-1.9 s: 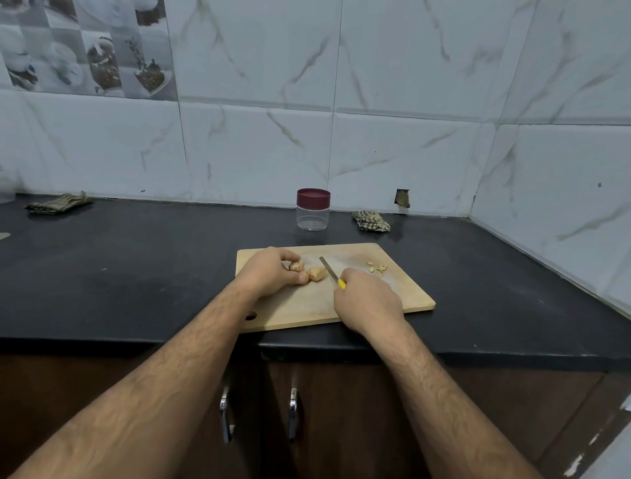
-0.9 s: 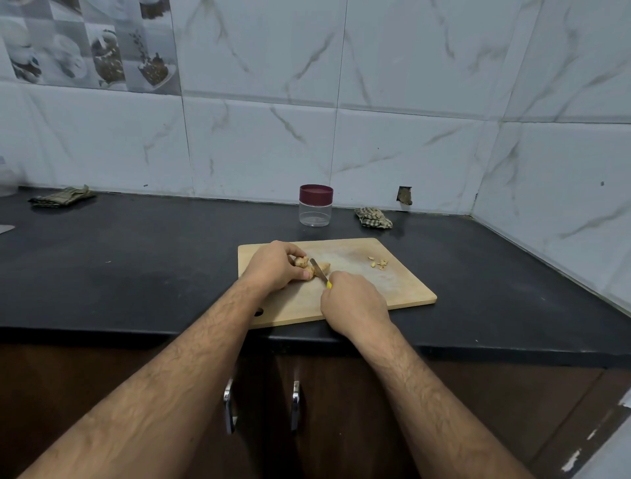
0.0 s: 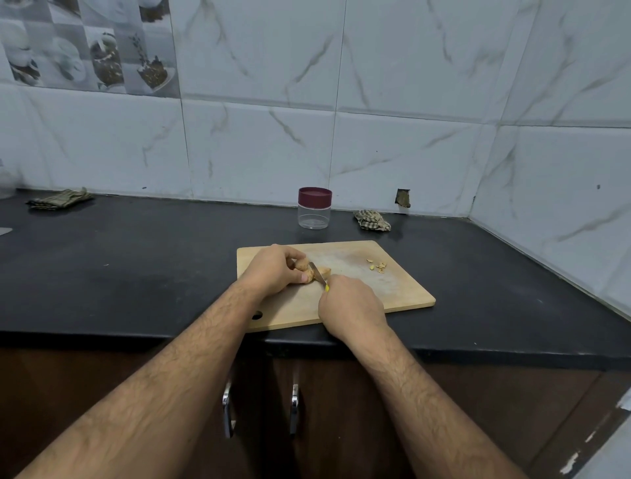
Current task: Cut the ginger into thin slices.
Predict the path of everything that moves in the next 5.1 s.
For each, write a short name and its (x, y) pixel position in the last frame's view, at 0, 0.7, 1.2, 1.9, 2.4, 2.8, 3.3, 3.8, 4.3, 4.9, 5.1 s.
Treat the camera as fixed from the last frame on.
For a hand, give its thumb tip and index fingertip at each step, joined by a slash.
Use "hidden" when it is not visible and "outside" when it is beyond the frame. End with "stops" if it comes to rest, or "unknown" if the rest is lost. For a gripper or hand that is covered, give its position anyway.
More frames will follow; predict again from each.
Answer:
yellow-handled knife: (325, 285) (328, 287) (321, 283) (320, 284) (347, 267) (346, 280) (346, 289) (346, 281) (339, 280) (336, 279) (334, 278)
left hand: (309, 278)/(305, 255) (308, 279)/(305, 263) (307, 279)/(303, 265) (307, 276)/(301, 264) (293, 262)/(292, 249) (327, 267)/(314, 271) (327, 272)/(322, 263) (332, 275)/(326, 272) stops
right hand: (333, 291)/(327, 288) (332, 292)/(326, 288) (331, 293)/(325, 284) (330, 299)/(323, 286) (355, 275)/(348, 275) (356, 286)/(347, 284) (353, 295)/(344, 291) (352, 286)/(349, 285) (345, 285)/(341, 284) (341, 288)/(339, 288) (341, 288)/(337, 289)

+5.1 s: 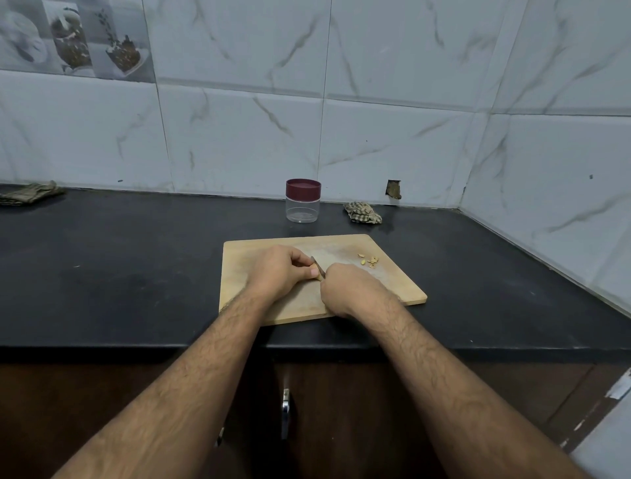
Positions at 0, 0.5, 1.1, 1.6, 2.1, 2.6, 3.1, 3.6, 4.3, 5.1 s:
yellow-handled knife: (324, 276) (325, 279) (338, 300) (334, 279) (326, 280) (324, 278) (319, 272) (334, 297) (344, 297) (329, 281)
right hand: (333, 286)/(328, 287) (343, 303)/(334, 296) (351, 317)/(345, 313) (340, 285)/(339, 288) (336, 292)/(331, 290) (337, 292)/(328, 293) (332, 294)/(326, 286) (345, 313)/(342, 315) (346, 305)/(352, 321) (330, 289)/(330, 295)

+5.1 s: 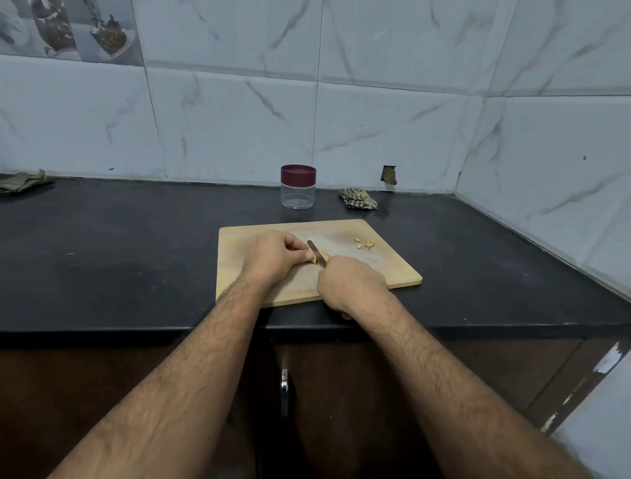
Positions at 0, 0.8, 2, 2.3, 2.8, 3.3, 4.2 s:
yellow-handled knife: (325, 264) (319, 262) (334, 279) (335, 272) (334, 271) (328, 265) (320, 263)
right hand: (326, 271)/(327, 277) (326, 270)/(323, 276) (344, 289)/(345, 303) (338, 281)/(341, 295) (338, 278)/(339, 291) (331, 273)/(331, 285) (325, 273)/(324, 275)

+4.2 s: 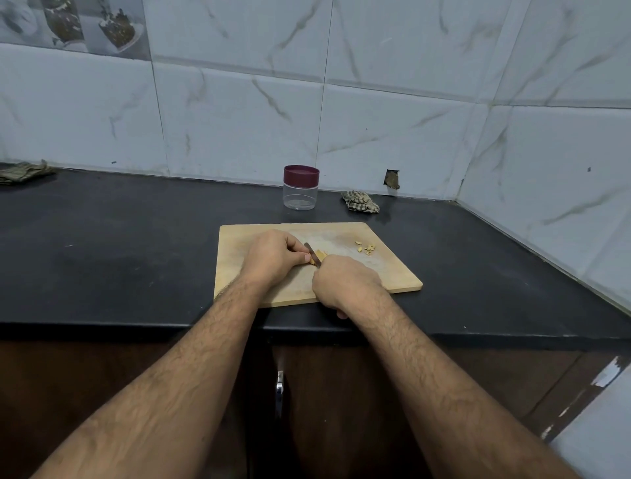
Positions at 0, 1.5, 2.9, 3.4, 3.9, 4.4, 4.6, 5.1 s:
yellow-handled knife: (320, 265) (335, 282) (333, 271) (329, 271) stops
right hand: (325, 275)/(324, 277) (342, 292)/(346, 302) (331, 276)/(337, 291) (331, 277)/(334, 290) (332, 275)/(331, 284) stops

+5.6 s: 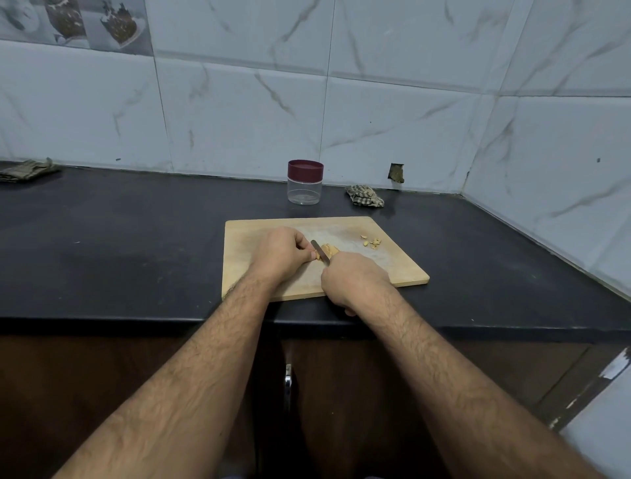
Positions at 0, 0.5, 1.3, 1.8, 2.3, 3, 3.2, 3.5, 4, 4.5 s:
yellow-handled knife: (328, 263) (324, 259) (333, 276) (338, 272) (365, 261) (350, 265) (344, 266) (342, 271) stops
left hand: (315, 254)/(313, 256) (313, 255)/(312, 259) (314, 252)/(312, 255) (305, 248)/(307, 252) (305, 247)/(306, 253) (303, 254)/(299, 257) (309, 260)/(304, 260) (307, 256)/(306, 260) (306, 261)/(312, 260) (312, 265)/(309, 265)
right hand: (335, 271)/(332, 274) (336, 273)/(331, 271) (345, 290)/(346, 297) (341, 279)/(343, 294) (372, 272)/(367, 282) (362, 275)/(359, 284) (354, 276)/(354, 287) (345, 281)/(350, 292) (344, 280)/(344, 296) (343, 276)/(345, 290)

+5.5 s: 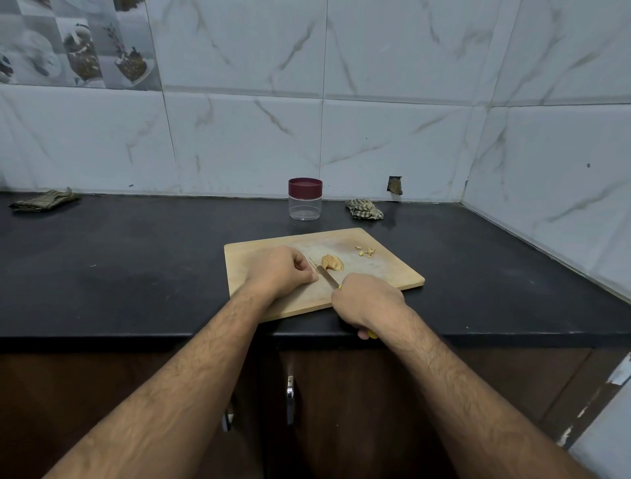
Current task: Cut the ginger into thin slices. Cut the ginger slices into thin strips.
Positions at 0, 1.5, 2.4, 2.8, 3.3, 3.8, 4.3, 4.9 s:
yellow-handled knife: (339, 287) (407, 259) (389, 261) (363, 259) (357, 264) stops
left hand: (317, 274)/(307, 276) (360, 252)/(362, 248) (318, 244)/(319, 245) (326, 269)/(322, 254) (331, 269)/(326, 256) (310, 260)/(312, 255) (317, 268)/(317, 259) (317, 279)/(314, 272)
right hand: (342, 291)/(347, 306) (410, 268)/(404, 271) (393, 266)/(389, 268) (366, 262)/(364, 264) (363, 269)/(362, 267) stops

